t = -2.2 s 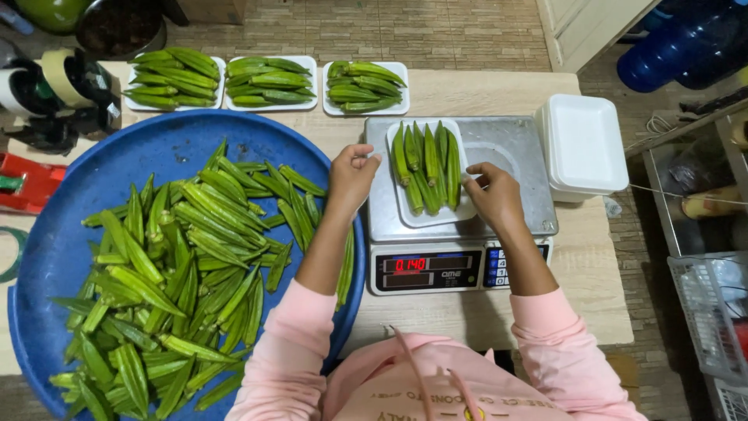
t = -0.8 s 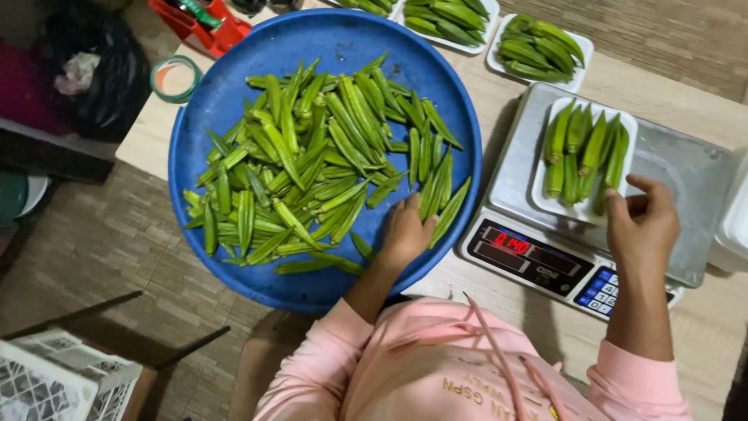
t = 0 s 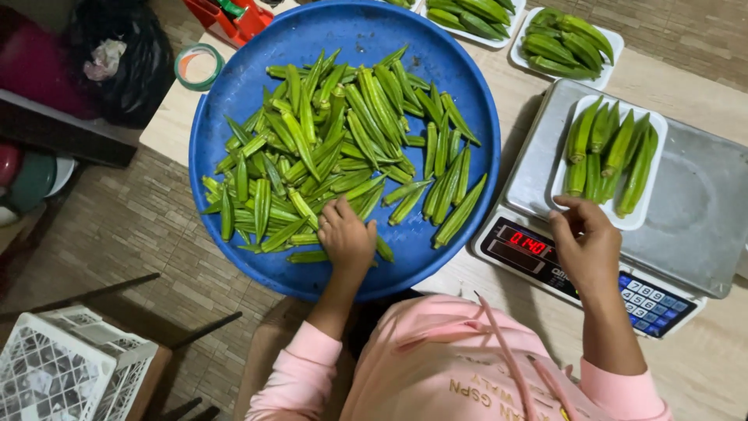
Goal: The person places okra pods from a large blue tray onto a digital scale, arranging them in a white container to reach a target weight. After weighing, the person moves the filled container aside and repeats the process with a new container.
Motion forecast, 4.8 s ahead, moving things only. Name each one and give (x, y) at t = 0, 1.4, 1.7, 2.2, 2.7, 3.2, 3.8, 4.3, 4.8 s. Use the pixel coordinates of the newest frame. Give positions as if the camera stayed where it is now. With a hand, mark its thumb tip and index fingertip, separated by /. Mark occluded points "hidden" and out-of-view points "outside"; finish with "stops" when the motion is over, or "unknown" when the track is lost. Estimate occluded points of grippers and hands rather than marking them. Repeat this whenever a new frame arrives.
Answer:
handful of okra pods: hidden (480, 202) (511, 217) (526, 207) (523, 203) (557, 196) (580, 186) (594, 184) (592, 184)
left hand: (375, 223)/(343, 198) (489, 238)/(475, 225) (516, 249)/(518, 234) (538, 238)/(536, 223) (535, 225)/(526, 211) (574, 197)/(565, 185) (600, 159)/(584, 145) (603, 160)/(599, 137) (605, 154)/(603, 143)
right hand: (555, 213)/(555, 200) (489, 223)/(491, 210) (513, 228)/(520, 215) (610, 198)/(634, 188) (646, 197)/(662, 188) (564, 223)/(573, 208) (656, 186)/(664, 180) (661, 192)/(667, 187) (646, 177)/(656, 171)

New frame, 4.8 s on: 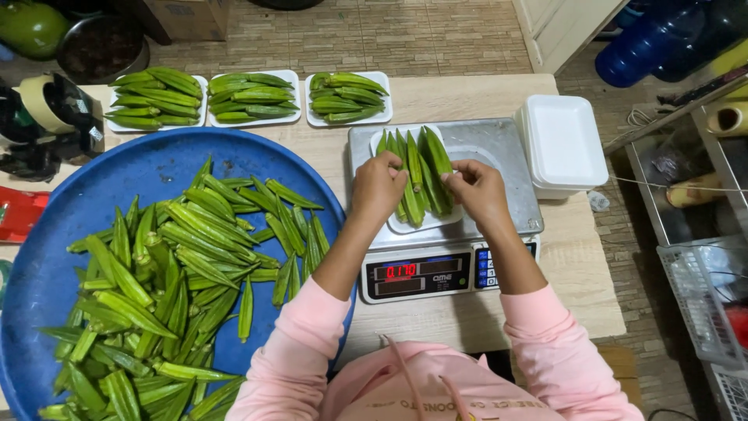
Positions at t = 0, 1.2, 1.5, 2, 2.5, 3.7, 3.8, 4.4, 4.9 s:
okra pod: hidden hidden hidden hidden hidden (362, 238) (371, 216) (421, 184) (427, 192)
okra pod: hidden hidden hidden hidden hidden (341, 246) (350, 227) (407, 188) (362, 182)
left hand: (406, 175)/(401, 166) (381, 178)/(379, 170) (355, 194)/(351, 185) (247, 298)/(247, 300) (308, 297)/(291, 289) (362, 266)/(358, 248) (374, 244)/(369, 237) (429, 211)/(411, 207) (381, 188)/(380, 194)
right hand: (443, 177)/(447, 167) (442, 174)/(444, 163) (465, 169)/(465, 162) (442, 224)/(455, 230) (415, 252)/(414, 245) (374, 283)/(369, 267) (385, 276)/(380, 259) (435, 246)/(431, 236) (459, 232)/(455, 223)

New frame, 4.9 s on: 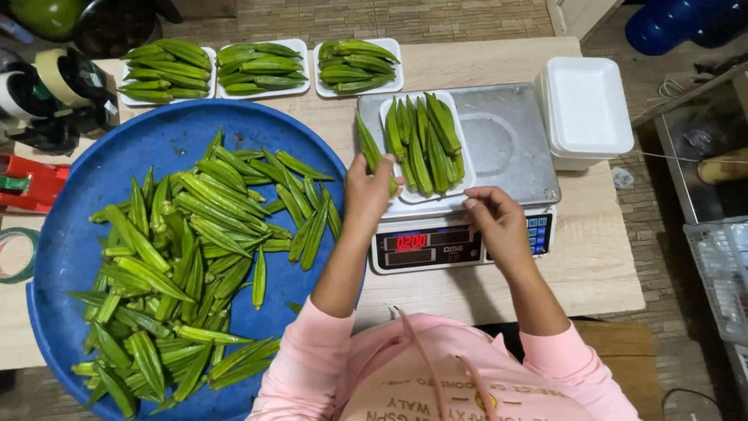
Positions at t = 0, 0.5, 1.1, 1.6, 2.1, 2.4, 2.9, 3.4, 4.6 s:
white foam tray of okra: (427, 146) (427, 146) (427, 146) (427, 146) (442, 119) (468, 61) (471, 35) (455, 64) (450, 64)
okra pod: (370, 150) (362, 137) (366, 140) (383, 146) (390, 125) (384, 105) (286, 175) (290, 180) (338, 172)
left hand: (390, 156)/(388, 163) (367, 146)/(366, 133) (378, 157)/(376, 151) (389, 170)/(390, 160) (402, 146)/(399, 130) (402, 120)/(396, 101) (308, 180)/(299, 169) (312, 175)/(302, 170) (359, 175)/(352, 165)
right hand: (470, 203)/(466, 193) (483, 198)/(480, 189) (473, 152)/(472, 144) (470, 161)/(463, 157) (481, 138)/(476, 131) (511, 76)/(506, 71) (506, 31)/(493, 30) (474, 51)/(465, 57) (592, 82)/(607, 75)

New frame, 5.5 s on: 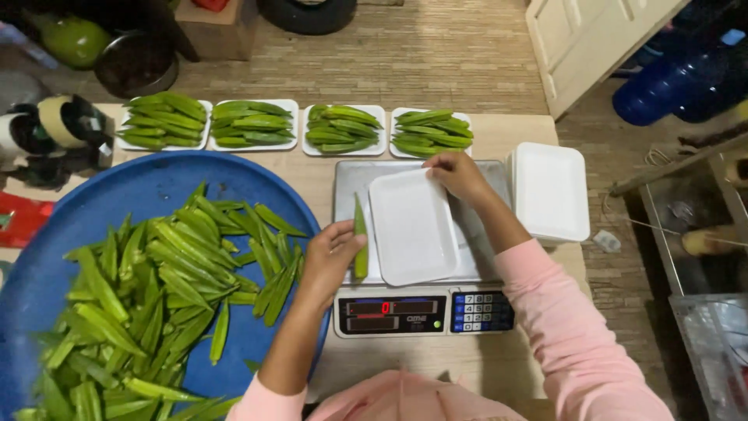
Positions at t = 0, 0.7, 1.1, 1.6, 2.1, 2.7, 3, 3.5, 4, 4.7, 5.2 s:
white foam tray: (413, 226) (400, 238) stops
okra pod: (360, 237) (414, 229) (420, 240) stops
handful of okra pods: hidden hidden hidden hidden (281, 290) (272, 280) (304, 308) (342, 299) (394, 244) (399, 238) (396, 249)
left hand: (363, 236)/(356, 223) (418, 226)/(409, 215) (426, 236)/(407, 220) (296, 271)/(290, 260) (262, 356)/(260, 342) (282, 295)/(284, 294) (313, 315)/(314, 293) (365, 314)/(355, 291) (402, 255)/(391, 249) (401, 235)/(393, 238) (396, 240)/(388, 234)
right hand: (426, 171)/(424, 163) (527, 272)/(517, 265) (525, 279)/(515, 270) (525, 281)/(517, 291) (567, 301)/(550, 292) (479, 293)/(466, 294) (352, 333)/(343, 321) (364, 329)/(374, 307) (437, 267)/(446, 252) (435, 265)/(438, 252) (433, 267)/(438, 252)

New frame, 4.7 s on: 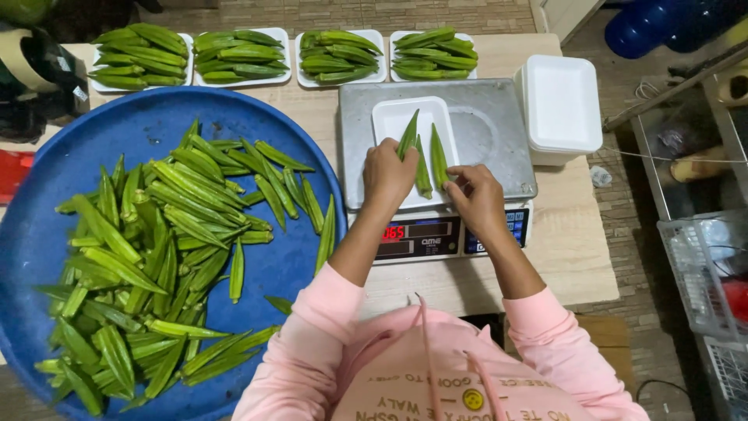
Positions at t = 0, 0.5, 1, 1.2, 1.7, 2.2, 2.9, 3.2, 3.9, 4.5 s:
handful of okra pods: (413, 152) (410, 163) (406, 168) stops
handful of okra pods: hidden hidden (281, 187) (281, 187) (269, 191) (284, 179) (372, 193) (385, 189) (386, 149) (385, 142)
left hand: (414, 151)/(405, 158) (409, 156)/(400, 154) (374, 157)/(363, 158) (322, 198)/(305, 201) (286, 203)/(266, 204) (308, 196)/(287, 191) (390, 196)/(384, 198) (399, 173)/(397, 181) (388, 157)/(401, 138) (396, 163)/(390, 137)
right hand: (447, 183)/(450, 170) (445, 186)/(449, 171) (453, 184)/(460, 167) (440, 187)/(440, 175) (423, 200)/(420, 189) (402, 212)/(396, 202) (387, 212)/(393, 191) (419, 184)/(420, 171) (426, 155)/(434, 145) (435, 147)/(437, 133)

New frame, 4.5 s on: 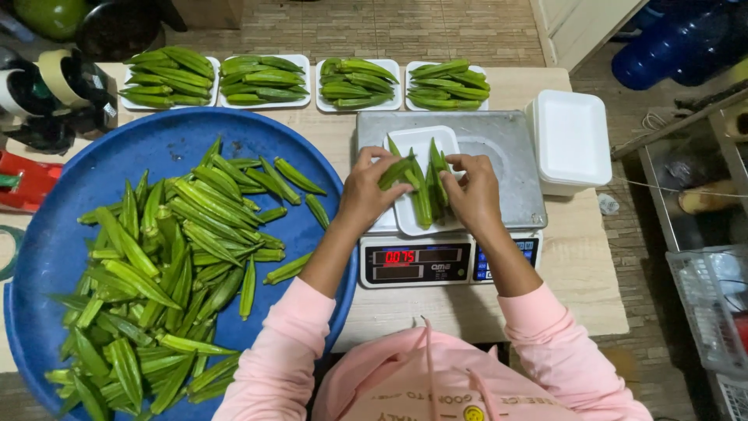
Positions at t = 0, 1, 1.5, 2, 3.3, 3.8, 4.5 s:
okra pod: (299, 177) (299, 177) (299, 177) (287, 173) (459, 156) (450, 162) (452, 164)
okra pod: (318, 212) (318, 212) (318, 212) (306, 176) (346, 198) (379, 195) (411, 200)
left hand: (407, 187)/(403, 163) (370, 164)/(378, 161) (321, 204)/(306, 208) (322, 178)/(300, 177) (380, 195)/(361, 195) (393, 208)/(382, 190) (404, 214)/(423, 214)
right hand: (445, 174)/(448, 160) (426, 171)/(434, 164) (428, 162)/(434, 163) (441, 170)/(440, 166) (477, 175)/(484, 169) (457, 181)/(470, 182) (464, 182)/(470, 176)

